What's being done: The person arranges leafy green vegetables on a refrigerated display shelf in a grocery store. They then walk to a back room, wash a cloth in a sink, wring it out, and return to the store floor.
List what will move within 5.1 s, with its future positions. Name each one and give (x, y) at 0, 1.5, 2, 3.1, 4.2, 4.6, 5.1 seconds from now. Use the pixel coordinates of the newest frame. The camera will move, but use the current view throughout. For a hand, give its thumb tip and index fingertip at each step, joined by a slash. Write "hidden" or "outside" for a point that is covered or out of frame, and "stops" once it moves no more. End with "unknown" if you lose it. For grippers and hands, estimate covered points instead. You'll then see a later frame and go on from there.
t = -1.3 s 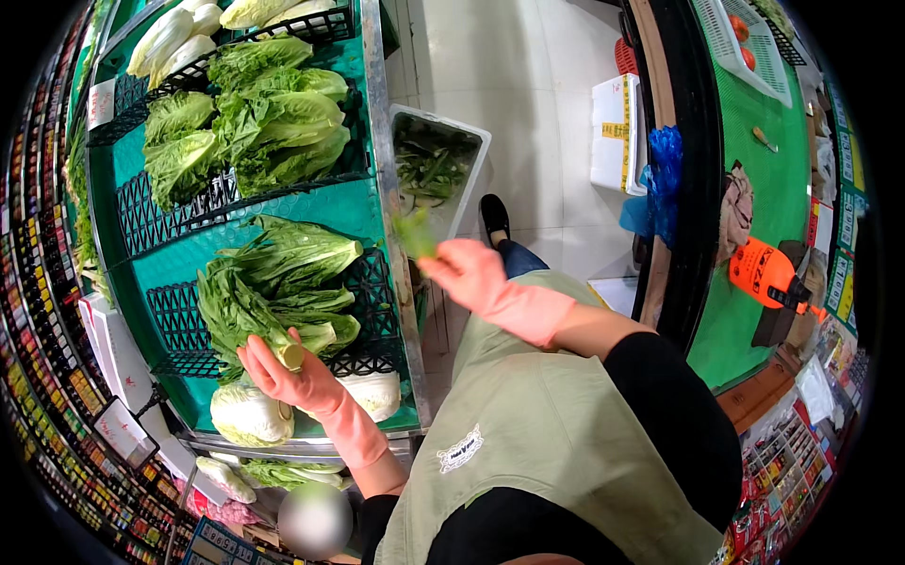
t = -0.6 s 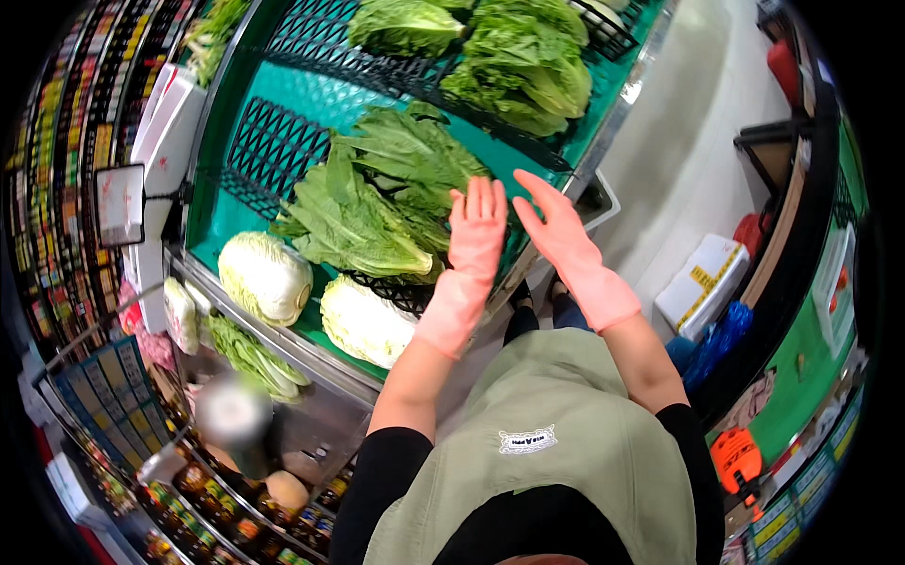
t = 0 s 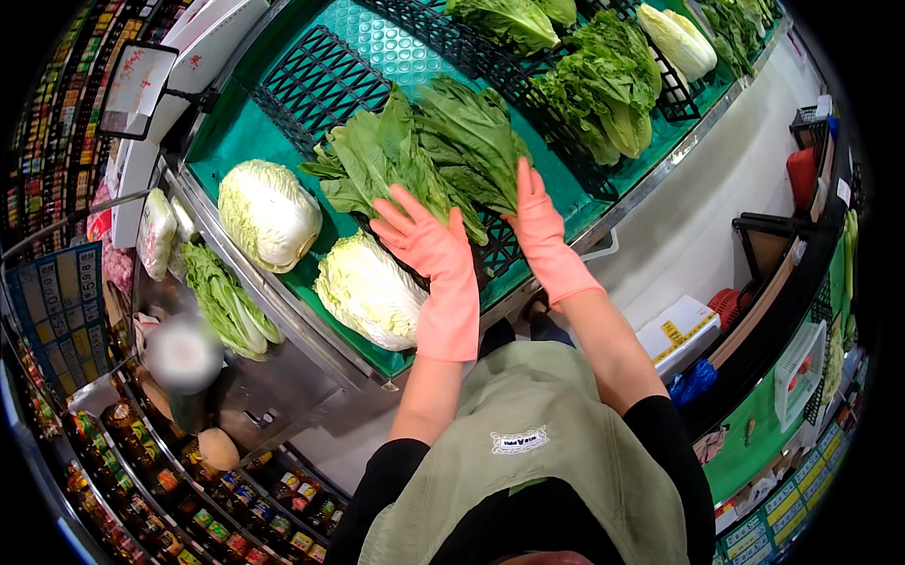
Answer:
long-leaf lettuce head: (389, 165) (398, 195) (400, 186) (395, 174) (320, 201) (456, 148) (473, 146)
long-leaf lettuce head: (474, 138) (438, 157) (438, 157) (438, 157) (479, 109) (507, 113) (510, 114)
left hand: (457, 212)/(393, 191) (443, 256)/(411, 246) (441, 237)/(414, 224) (442, 208)/(407, 217) (392, 265)/(364, 233) (510, 195)/(486, 193) (514, 186)/(496, 181)
right hand: (508, 215)/(525, 161) (468, 235)/(486, 210) (447, 242)/(473, 210) (482, 233)/(479, 204) (539, 172)/(536, 119) (528, 168)/(560, 138) (520, 169)/(539, 142)

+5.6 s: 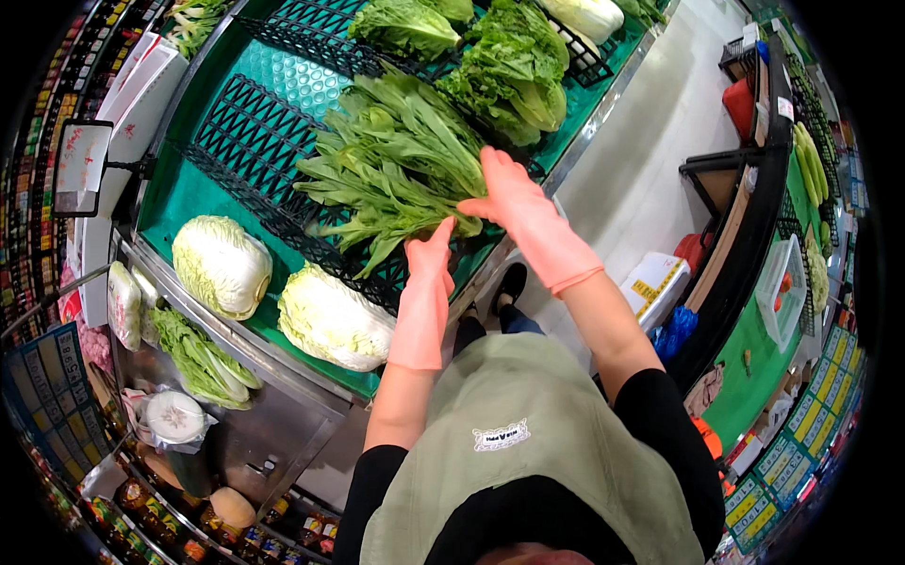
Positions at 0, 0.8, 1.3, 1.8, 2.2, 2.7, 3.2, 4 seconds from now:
long-leaf lettuce head: (392, 191) (380, 181) (332, 209) (335, 236) (358, 253) stops
long-leaf lettuce head: (431, 138) (408, 139) (381, 155) stops
left hand: (451, 221)/(436, 224) (412, 203)/(395, 194) (365, 220)/(359, 221) (362, 265)/(370, 275) (375, 286)/(375, 290) (473, 273)/(456, 265) (470, 260)/(453, 254) (466, 250)/(463, 256)
right hand: (471, 203)/(486, 157) (458, 197)/(446, 160) (417, 136)/(419, 120) (379, 205)/(369, 184) (362, 231)/(356, 204) (556, 282)/(551, 269) (648, 326)/(644, 319) (675, 311)/(671, 304)

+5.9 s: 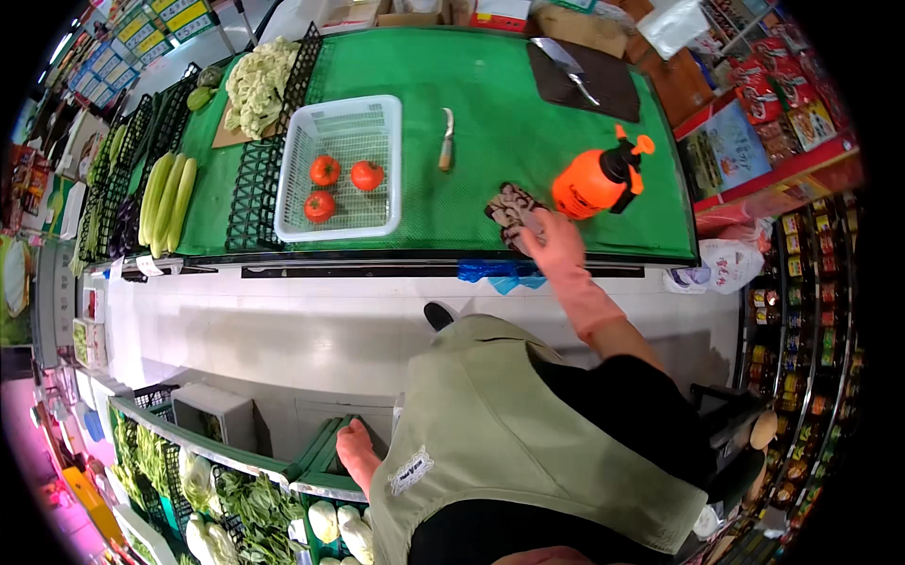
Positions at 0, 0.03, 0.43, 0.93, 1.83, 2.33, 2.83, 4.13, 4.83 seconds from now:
pinkish-brown cloth: (515, 215) (528, 218) (534, 221) (427, 129) (200, 395) (212, 402) (256, 424) (181, 398) (116, 347)
left hand: (361, 415)/(363, 426) (363, 411)/(360, 421) (338, 379)/(342, 387) (275, 375)/(282, 377) (191, 400)/(194, 393) (197, 405)/(205, 406) (241, 432)/(247, 430) (168, 402)/(178, 404) (108, 341)/(111, 352)
right hand: (530, 236)/(541, 214) (539, 237)/(552, 212) (542, 234)/(541, 212) (427, 124)/(419, 125) (239, 193)/(233, 178) (261, 158)/(269, 150) (197, 201)/(202, 195) (167, 368)/(175, 366) (103, 340)/(113, 347)

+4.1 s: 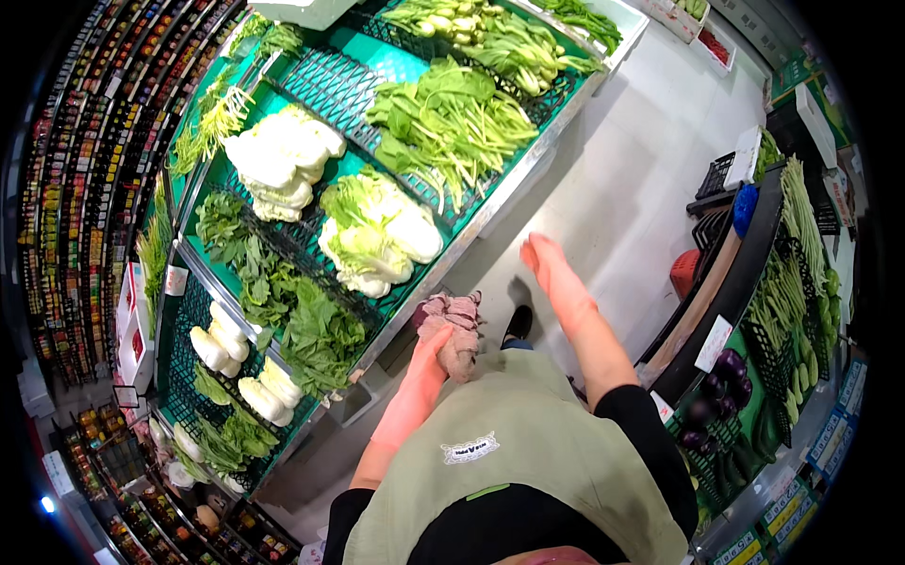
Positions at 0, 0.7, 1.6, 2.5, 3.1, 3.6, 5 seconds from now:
pinkish-brown cloth: (452, 328) (620, 161) (730, 145) (740, 174) (720, 166) (708, 157) hidden
left hand: (449, 327)/(449, 307) (634, 195)/(615, 163) (566, 122)/(555, 127) (431, 130)/(431, 150) (422, 152)/(419, 157) (427, 139)/(424, 144) (460, 183)/(456, 185)
right hand: (532, 234)/(530, 235) (647, 161)/(621, 160) (751, 146)/(736, 140) (760, 154)/(744, 145) (745, 147)/(732, 141) (734, 140)/(718, 135) unknown

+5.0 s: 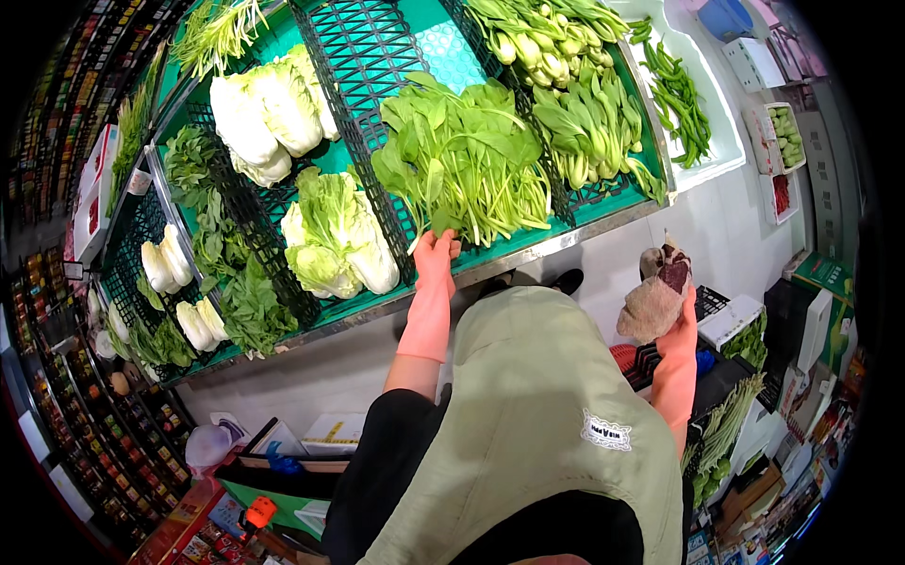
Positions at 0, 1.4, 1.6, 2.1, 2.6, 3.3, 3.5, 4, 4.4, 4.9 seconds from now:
pinkish-brown cloth: hidden (667, 306) (670, 315) (671, 332) (675, 344) (675, 356) (679, 339) (677, 330) stops
small wilted leaf: (443, 226) (456, 232) (466, 239) (475, 223) (606, 288) hidden hidden hidden hidden hidden
left hand: (449, 232)/(445, 228) (455, 251)/(452, 234) (466, 238)/(444, 223) (471, 203)/(462, 190) (601, 285)/(599, 280) (561, 252)/(549, 257) (558, 222)/(547, 225) (484, 202)/(477, 204) (469, 204)/(469, 200) (467, 210)/(469, 208)

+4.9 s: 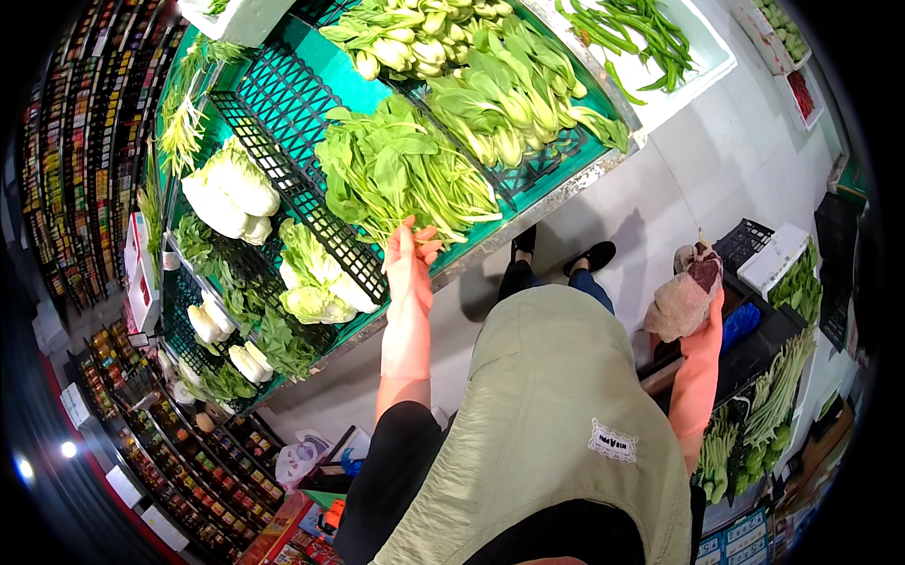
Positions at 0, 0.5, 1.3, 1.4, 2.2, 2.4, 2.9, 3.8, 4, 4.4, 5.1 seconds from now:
pinkish-brown cloth: (684, 294) (687, 292) (682, 289) (683, 288) (682, 288) (680, 291) (684, 295) (691, 314) (722, 303) (775, 229) hidden
small green leaf scrap: hidden hidden hidden hidden (454, 217) (462, 223) (523, 222) hidden hidden hidden hidden
left hand: (404, 228)/(411, 222) (461, 231)/(453, 225) (457, 237)/(458, 232) (457, 243)/(458, 227) (458, 231)/(460, 227) (457, 229)/(456, 208) (528, 268)/(538, 257) (515, 212)/(515, 212) (522, 205)/(522, 213) (670, 146)/(662, 146) unknown
right hand: (720, 296)/(709, 273) (722, 295)/(713, 271) (719, 290)/(710, 265) (719, 290)/(709, 265) (717, 289)/(697, 266) (716, 294)/(700, 270) (719, 299)/(708, 277) (717, 318)/(701, 300) (740, 309)/(732, 288) (791, 243)/(784, 226) unknown

